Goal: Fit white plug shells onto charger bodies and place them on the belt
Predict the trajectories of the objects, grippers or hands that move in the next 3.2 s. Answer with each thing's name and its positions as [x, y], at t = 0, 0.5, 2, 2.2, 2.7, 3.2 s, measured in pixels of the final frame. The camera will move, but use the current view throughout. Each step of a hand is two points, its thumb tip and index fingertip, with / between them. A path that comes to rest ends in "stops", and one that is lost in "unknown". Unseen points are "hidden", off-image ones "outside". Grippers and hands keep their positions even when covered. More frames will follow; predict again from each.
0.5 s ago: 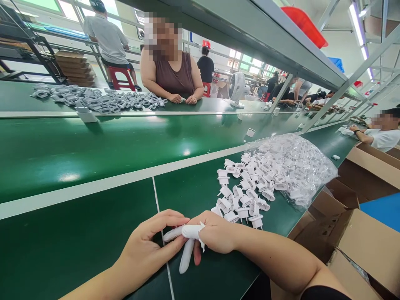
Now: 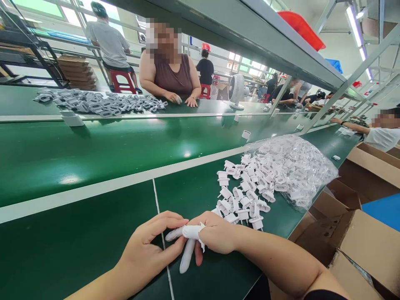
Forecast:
white two-pin plug shell: [223, 178] [223, 178] hidden hidden [213, 184] [204, 195]
left hand: [184, 233]/[188, 228] [184, 233]/[188, 225] [188, 217]/[185, 207] [187, 217]/[186, 207] [187, 216]/[185, 207] [186, 165]/[181, 161]
right hand: [178, 235]/[184, 252] [181, 237]/[180, 251] [220, 195]/[203, 183] [215, 193]/[209, 174] [211, 188]/[206, 168] [197, 206]/[197, 188]

